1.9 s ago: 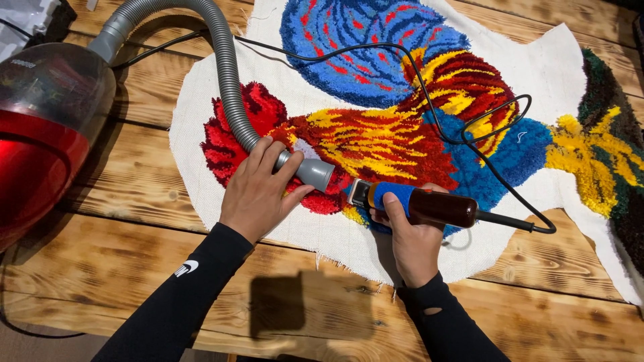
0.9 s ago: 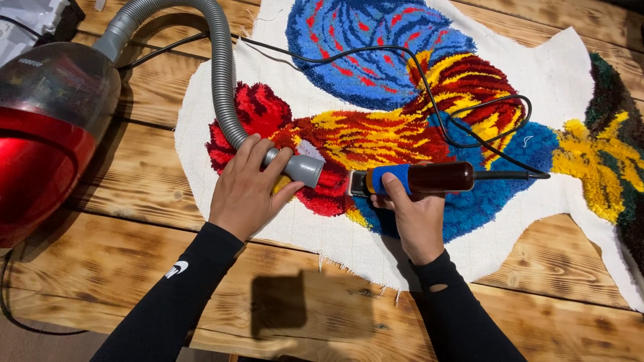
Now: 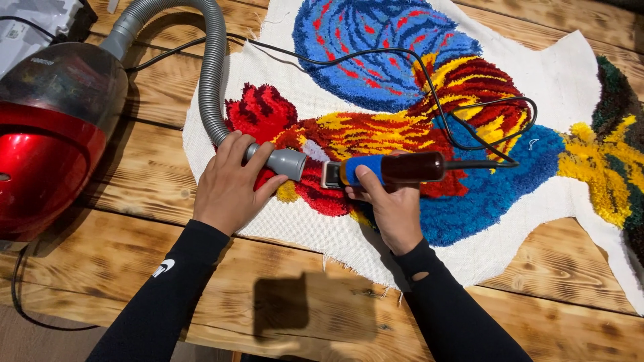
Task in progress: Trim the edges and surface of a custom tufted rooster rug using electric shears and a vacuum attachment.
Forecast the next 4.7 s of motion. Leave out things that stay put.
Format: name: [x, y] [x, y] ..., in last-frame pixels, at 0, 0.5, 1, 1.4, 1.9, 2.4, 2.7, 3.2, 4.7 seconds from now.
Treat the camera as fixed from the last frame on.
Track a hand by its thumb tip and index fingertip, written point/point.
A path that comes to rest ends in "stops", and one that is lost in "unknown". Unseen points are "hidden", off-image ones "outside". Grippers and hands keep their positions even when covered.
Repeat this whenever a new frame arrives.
electric shears with blue grip: [385, 170] [399, 178] [385, 173] [369, 169] [392, 172] [360, 165] [353, 160] [385, 167] [411, 192]
gray vacuum hose with nozzle: [212, 66] [208, 66] [205, 66] [203, 66] [196, 66] [195, 67] [191, 65] [195, 64] [219, 73]
left hand: [286, 182]/[270, 145] [281, 181]/[267, 145] [280, 181]/[266, 145] [280, 181]/[265, 146] [271, 179]/[255, 144] [270, 181]/[254, 145] [266, 180]/[249, 146] [273, 176]/[256, 140] [302, 188]/[288, 153]
right hand: [365, 169]/[368, 166] [375, 176]/[379, 175] [359, 173]/[361, 171] [342, 170]/[342, 170] [368, 169]/[376, 164] [332, 167]/[336, 166] [331, 163]/[336, 161] [361, 163]/[363, 163] [388, 198]/[408, 181]

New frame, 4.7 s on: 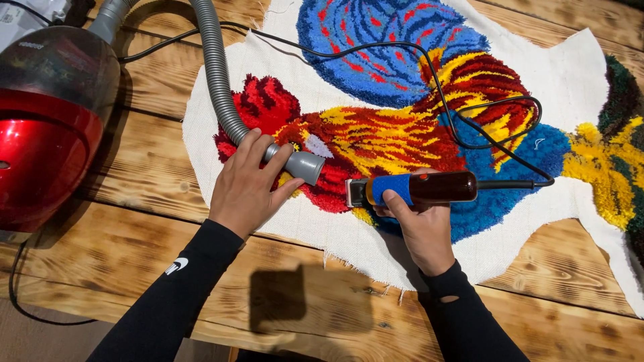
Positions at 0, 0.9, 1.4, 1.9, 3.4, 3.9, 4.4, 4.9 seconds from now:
electric shears with blue grip: [413, 189] [388, 189] [414, 201] [387, 206] [415, 220] [404, 222] [408, 225] [400, 226]
gray vacuum hose with nozzle: [216, 64] [206, 70] [205, 71] [205, 71] [210, 78] stops
left hand: [301, 184]/[287, 147] [288, 194]/[274, 157] [288, 194]/[275, 157] [286, 194]/[272, 157] [293, 199]/[280, 160] stops
right hand: [388, 194]/[410, 177] [366, 196]/[387, 177] [390, 206]/[413, 184] [356, 212]/[385, 193] [386, 227]/[414, 202] [374, 230]/[398, 202] [375, 232]/[393, 203] [370, 233]/[384, 205]

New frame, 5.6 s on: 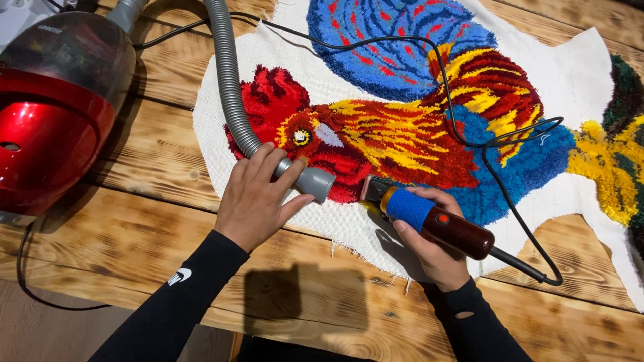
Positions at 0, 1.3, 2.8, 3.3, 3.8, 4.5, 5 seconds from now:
electric shears with blue grip: [428, 216] [409, 228] [402, 223] [405, 222] [403, 218] [390, 217] [389, 225]
left hand: [310, 199]/[300, 160] [300, 192]/[287, 154] [298, 191]/[285, 152] stops
right hand: [395, 225]/[415, 195] [375, 235]/[398, 203] [369, 226]/[392, 198] [369, 224]/[392, 196] [368, 221]/[391, 195] [356, 220]/[380, 190] [354, 227]/[373, 197]

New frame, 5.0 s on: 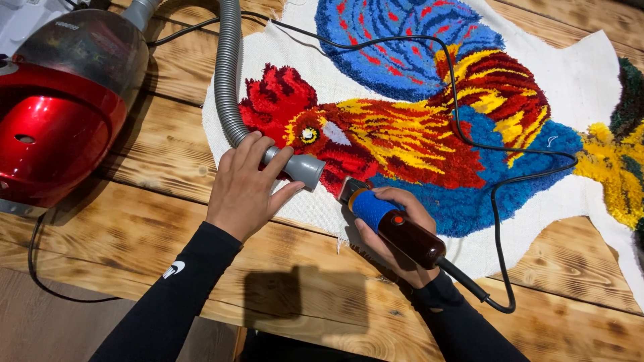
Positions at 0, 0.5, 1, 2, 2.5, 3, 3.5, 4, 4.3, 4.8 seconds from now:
electric shears with blue grip: [392, 222] [378, 218] [387, 237] [385, 240] [384, 241] [375, 237] [374, 229] [386, 231] [381, 228] [370, 222]
right hand: [358, 223]/[378, 195] [344, 220]/[366, 189] [358, 239]/[376, 207] [360, 246]/[371, 214] [354, 243]/[369, 213] [348, 237]/[364, 205] [345, 232]/[365, 199] [355, 231]/[375, 199] [351, 227]/[371, 196] [340, 224]/[360, 191]

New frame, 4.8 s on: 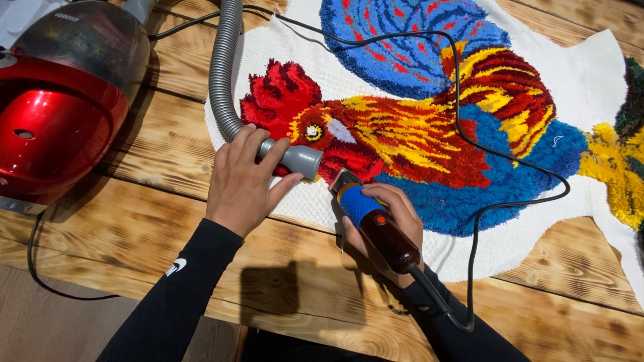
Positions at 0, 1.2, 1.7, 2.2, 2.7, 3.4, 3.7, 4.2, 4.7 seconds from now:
electric shears with blue grip: [375, 221] [377, 215] [371, 211] [399, 214] [388, 200] [404, 201] [396, 196] [386, 189] [378, 184]
right hand: [345, 222]/[366, 190] [346, 214]/[369, 184] [342, 213]/[362, 181] [366, 218]/[386, 184] [357, 203]/[377, 172] [370, 204]/[389, 175] [364, 199]/[382, 170] [356, 197]/[371, 164] [350, 194]/[364, 159]

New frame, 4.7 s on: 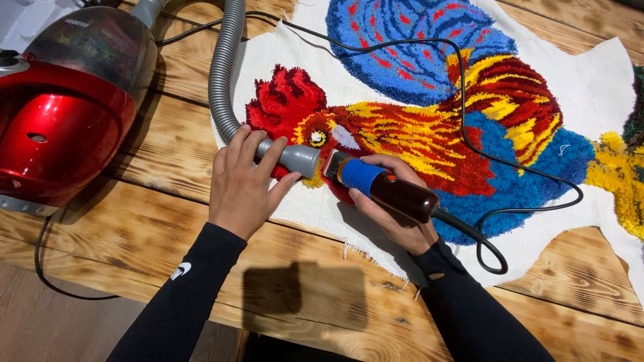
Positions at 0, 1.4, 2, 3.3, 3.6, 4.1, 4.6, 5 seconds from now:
electric shears with blue grip: [381, 187] [370, 169] [387, 159] [387, 152] [372, 151] [353, 146] [358, 139] [343, 140]
gray vacuum hose with nozzle: [222, 60] [206, 57] [206, 56] [192, 54] [183, 53] [176, 53] [160, 56] [154, 59]
left hand: [297, 178]/[283, 140] [281, 170]/[264, 135] [277, 172]/[260, 135] [269, 164]/[251, 128] [263, 164]/[244, 128] [254, 162]/[235, 127] [241, 164]/[220, 128] [232, 169]/[213, 132]
right hand: [354, 197]/[368, 162] [344, 187]/[344, 154] [362, 179]/[369, 145] [359, 167]/[371, 136] [343, 166]/[355, 137] [327, 161]/[337, 131] [333, 156]/[345, 127] [317, 160]/[326, 132]

